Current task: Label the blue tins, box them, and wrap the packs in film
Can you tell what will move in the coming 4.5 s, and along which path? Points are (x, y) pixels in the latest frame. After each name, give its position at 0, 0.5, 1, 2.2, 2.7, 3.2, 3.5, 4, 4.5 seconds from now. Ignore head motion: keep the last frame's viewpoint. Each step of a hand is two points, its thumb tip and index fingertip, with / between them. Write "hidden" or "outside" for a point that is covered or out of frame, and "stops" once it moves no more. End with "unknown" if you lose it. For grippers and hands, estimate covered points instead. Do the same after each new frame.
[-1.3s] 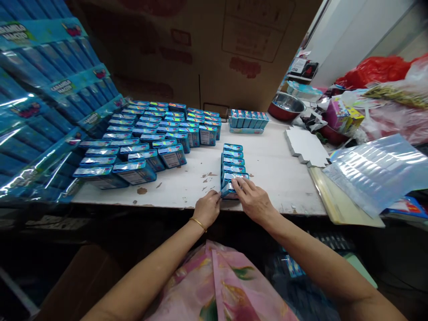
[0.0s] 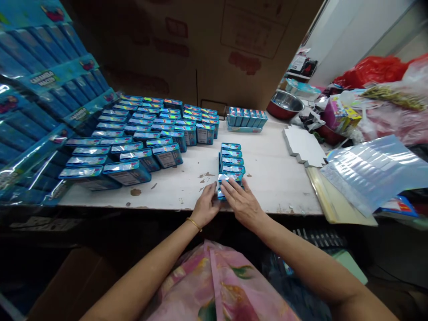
display tray of blue tins: (231, 170) (231, 172) (233, 172) (230, 181) stops
clear film sleeve: hidden hidden hidden (331, 198) (297, 181) (249, 168) (240, 168) stops
left hand: (222, 202)/(219, 182) (213, 174)/(213, 166) (217, 164)/(218, 161) (240, 173)/(232, 157) (283, 182)/(274, 175) (255, 175)/(249, 178) (243, 169)/(235, 176) (239, 185)/(239, 173) (230, 175)/(231, 171)
right hand: (232, 202)/(220, 188) (224, 194)/(226, 166) (252, 166)/(255, 153) (340, 196)/(337, 198) (293, 168)/(290, 174) (253, 188)/(256, 174) (252, 184)/(248, 186) (239, 181)/(249, 183) (247, 179)/(249, 184)

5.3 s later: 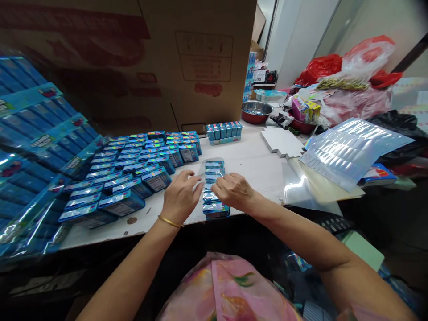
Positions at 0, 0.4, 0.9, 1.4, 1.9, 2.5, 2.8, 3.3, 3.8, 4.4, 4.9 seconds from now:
display tray of blue tins: (215, 189) (215, 189) (215, 189) (215, 189) (215, 193) (214, 203) stops
clear film sleeve: (211, 175) (214, 173) (215, 168) (211, 109) (215, 155) (214, 160) (215, 158) (215, 158) (215, 159) (216, 168) (216, 172)
left hand: (203, 182)/(201, 179) (192, 175)/(185, 163) (198, 164)/(193, 160) (191, 133)/(196, 132) (202, 170)/(204, 168) (201, 178)/(202, 175) (203, 171)/(204, 172) (204, 167)/(203, 170) (203, 177)/(202, 181) (200, 185)/(198, 191) (201, 188)/(200, 192)
right hand: (217, 186)/(219, 192) (239, 176)/(239, 176) (233, 161)/(238, 157) (233, 132)/(234, 132) (226, 165)/(223, 168) (227, 177)/(225, 174) (226, 167)/(225, 170) (225, 168)/(222, 171) (226, 177)/(225, 181) (230, 182)/(229, 186) (228, 185)/(229, 189)

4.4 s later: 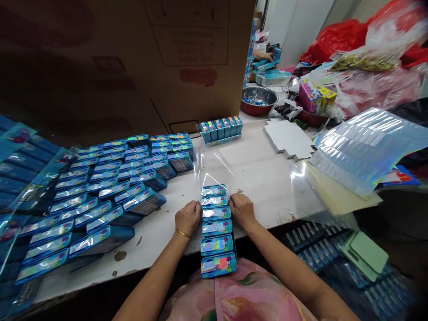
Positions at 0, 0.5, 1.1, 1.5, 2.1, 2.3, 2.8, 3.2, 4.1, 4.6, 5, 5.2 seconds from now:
display tray of blue tins: (217, 229) (217, 229) (217, 229) (213, 218) (196, 208) (197, 205) (201, 202) (197, 206) (200, 221) (203, 215) (204, 215) (202, 219)
clear film sleeve: (215, 181) (216, 186) (218, 222) (213, 214) (198, 205) (198, 202) (201, 200) (198, 204) (199, 219) (202, 213) (204, 213) (202, 217)
left hand: (198, 204)/(197, 210) (200, 208)/(199, 211) (198, 270)/(196, 277) (188, 243)/(190, 246) (163, 227)/(165, 224) (176, 236)/(177, 231) (176, 232)/(176, 230) (158, 229)/(164, 233) (149, 230)/(154, 230) (153, 234)/(176, 233) (161, 234)/(178, 234) (144, 234)/(162, 236)
right hand: (233, 199)/(233, 203) (232, 202)/(233, 206) (246, 262)/(249, 268) (227, 251)/(229, 256) (232, 198)/(227, 198) (241, 175)/(238, 175) (226, 169)/(226, 173) (224, 174)/(227, 176) (234, 189)/(236, 193) (234, 202)/(230, 202) (231, 203)/(230, 203) (237, 191)/(235, 197)

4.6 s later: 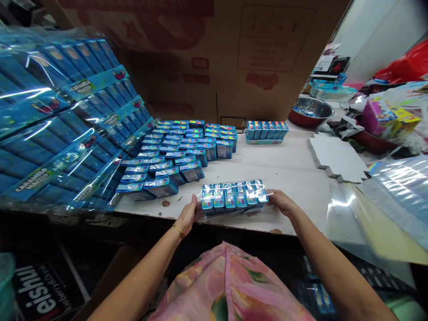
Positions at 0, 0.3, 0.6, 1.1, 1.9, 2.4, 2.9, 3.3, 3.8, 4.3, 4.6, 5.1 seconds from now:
display tray of blue tins: (233, 196) (234, 196) (233, 198) (238, 187) (267, 113) (271, 116) stops
clear film sleeve: (233, 194) (234, 195) (233, 196) (239, 184) (269, 110) (272, 113) stops
white and teal cardboard tray blank: (338, 158) (338, 158) (338, 158) (338, 158) (338, 158) (334, 152) (344, 152) (251, 199) (245, 204) (243, 201) (242, 195) (243, 195)
left hand: (197, 193)/(209, 202) (201, 196)/(210, 203) (192, 190)/(201, 199) (212, 173)/(209, 174) (253, 97)/(248, 103) unknown
right hand: (263, 195)/(260, 194) (262, 194)/(259, 196) (270, 185)/(267, 191) (271, 168)/(273, 172) (301, 99)/(299, 108) (317, 156)/(329, 158) (329, 163)/(322, 164) (249, 221)/(253, 208) (260, 242)/(255, 228) (256, 223)/(255, 225) (249, 217)/(249, 220) (248, 219)/(249, 220)

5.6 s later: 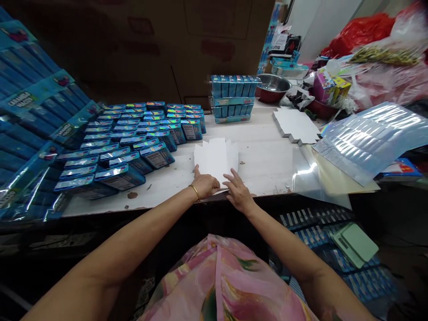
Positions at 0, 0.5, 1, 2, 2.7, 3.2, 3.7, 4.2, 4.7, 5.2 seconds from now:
white and teal cardboard tray blank: (216, 165) (214, 162) (213, 161) (214, 164) (216, 165) (213, 166) (203, 170) (215, 173) (206, 194) (205, 199)
left hand: (221, 188)/(217, 194) (212, 186)/(216, 187) (216, 186)/(218, 179) (206, 180)/(196, 167) (212, 188)/(210, 189) (211, 189)/(215, 191) (221, 198)/(218, 196) (193, 163)/(183, 157) (190, 174)/(195, 163) (198, 174)/(202, 172)
right hand: (228, 192)/(221, 186) (227, 190)/(215, 175) (220, 187)/(216, 172) (217, 186)/(213, 181) (217, 192)/(217, 191) (220, 189)/(220, 188) (224, 193)/(223, 190) (210, 206)/(209, 208) (214, 162)/(210, 158) (224, 170)/(224, 165)

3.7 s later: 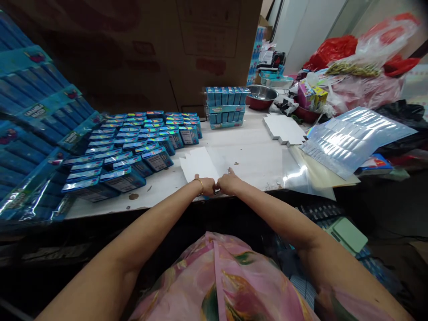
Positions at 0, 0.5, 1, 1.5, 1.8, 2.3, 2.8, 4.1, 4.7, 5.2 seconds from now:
white and teal cardboard tray blank: (201, 169) (212, 173) (205, 193) (204, 199) (204, 203) (202, 205) (200, 204) (202, 185) (204, 171) (203, 170)
left hand: (217, 195)/(214, 193) (191, 165)/(181, 160) (188, 175)/(193, 165) (196, 174)/(200, 173) (198, 174)/(199, 175) (197, 176)/(194, 171) (195, 177)/(190, 177) (193, 181)/(191, 169) (199, 183)/(201, 177) (200, 182)/(196, 184)
right hand: (220, 191)/(219, 188) (207, 203)/(207, 205) (210, 163)/(206, 159) (219, 170)/(220, 165) (212, 173)/(206, 172) (208, 175)/(207, 164) (204, 176)/(206, 169) (218, 170)/(218, 170) (222, 166)/(227, 163) (209, 185)/(212, 182)

